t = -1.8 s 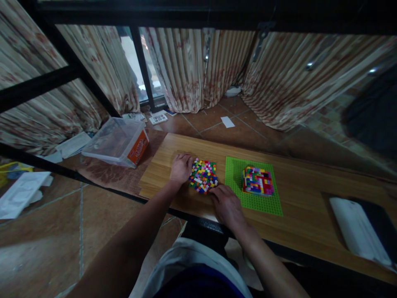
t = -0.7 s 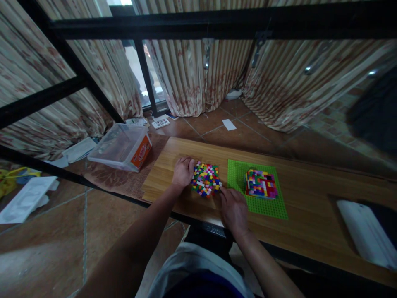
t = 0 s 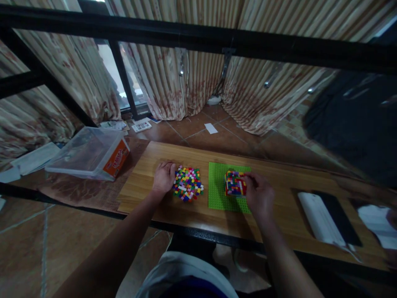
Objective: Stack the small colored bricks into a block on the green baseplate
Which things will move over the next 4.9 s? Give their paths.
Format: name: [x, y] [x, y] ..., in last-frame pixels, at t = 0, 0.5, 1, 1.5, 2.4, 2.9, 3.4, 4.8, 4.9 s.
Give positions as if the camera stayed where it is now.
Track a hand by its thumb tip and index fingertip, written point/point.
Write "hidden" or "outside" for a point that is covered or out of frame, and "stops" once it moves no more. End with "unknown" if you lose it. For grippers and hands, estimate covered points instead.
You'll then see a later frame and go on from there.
right hand: [246, 177]/[242, 176] [236, 174]/[233, 173] [234, 174]/[234, 169] [235, 174]/[236, 168] [195, 199]/[192, 201] [233, 187]/[228, 184] [240, 175]/[234, 174] [238, 170]/[235, 172] [237, 171]/[235, 172]

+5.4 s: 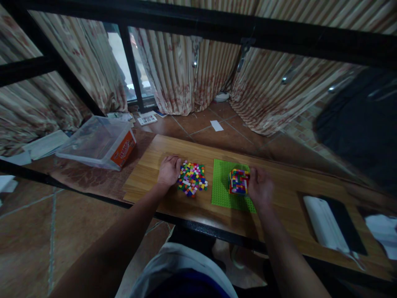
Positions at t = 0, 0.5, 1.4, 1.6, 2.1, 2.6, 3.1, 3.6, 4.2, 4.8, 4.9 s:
right hand: [252, 169]/[246, 169] [212, 190]/[205, 186] [202, 186]/[202, 187] [202, 185]/[202, 187] [206, 182]/[203, 185] [256, 177]/[252, 176] [252, 176]/[249, 175] [245, 174]/[242, 178] [252, 172]/[250, 173] [246, 171]/[243, 172] [246, 171]/[243, 173]

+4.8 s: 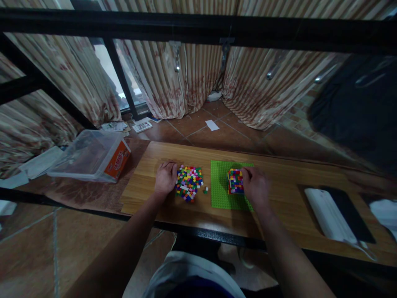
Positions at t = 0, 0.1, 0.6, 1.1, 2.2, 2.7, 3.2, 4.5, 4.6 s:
small white brick: [207, 189] [207, 189] [207, 189] [206, 188] [247, 174] [244, 176] [245, 174] hidden hidden
right hand: [244, 169]/[242, 171] [244, 170]/[241, 171] [246, 171]/[241, 170] [211, 191]/[202, 187] [248, 172]/[245, 174] [246, 172]/[244, 171] [245, 172]/[246, 169] [241, 178]/[239, 176] [222, 187]/[219, 185]

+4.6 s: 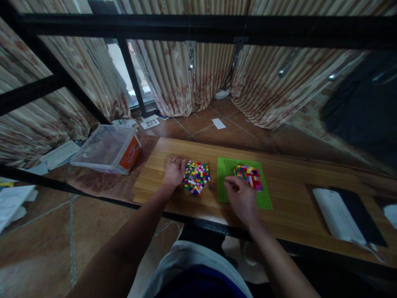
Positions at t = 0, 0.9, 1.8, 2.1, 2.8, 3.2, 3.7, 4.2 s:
pile of small colored bricks: [196, 177] [196, 177] [196, 177] [196, 177] [196, 177] [196, 177] [195, 178] [199, 187]
small green brick: [210, 186] [247, 176] [252, 170] [255, 169] [256, 168] hidden hidden hidden
left hand: [184, 160]/[186, 163] [183, 160]/[186, 163] [184, 160]/[186, 162] [184, 160]/[186, 162] [184, 160]/[186, 163] [184, 160]/[186, 162] [191, 165]/[193, 161] [198, 170]/[203, 169]
right hand: [229, 182]/[225, 180] [249, 177]/[244, 177] [255, 171]/[251, 171] [256, 171]/[253, 167] [255, 169]/[254, 166] [257, 168]/[257, 164] [200, 166]/[197, 160] [202, 175]/[197, 168]

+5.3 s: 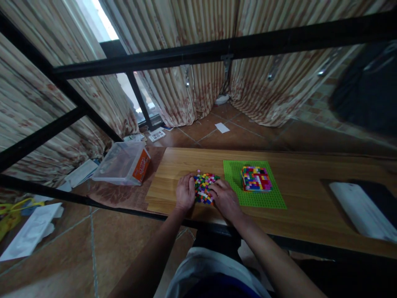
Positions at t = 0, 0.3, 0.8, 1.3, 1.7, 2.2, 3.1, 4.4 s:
right hand: [210, 190]/[206, 191] [213, 188]/[209, 190] [242, 186]/[237, 179] [270, 177]/[265, 174] [261, 172]/[256, 171] [260, 171]/[254, 169] [260, 169]/[260, 166] [216, 197]/[213, 197]

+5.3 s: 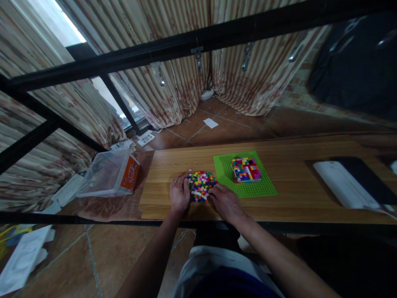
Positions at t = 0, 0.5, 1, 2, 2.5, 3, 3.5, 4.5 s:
small pink brick: [190, 171] [190, 171] [190, 171] [190, 171] [190, 171] [190, 171] [190, 171] [249, 172]
right hand: [210, 195]/[209, 197] [234, 184]/[227, 183] [253, 162]/[249, 160] [251, 161]/[251, 158] [250, 161]/[250, 157] [218, 207]/[214, 208] [194, 171]/[191, 173] [248, 175]/[244, 172]

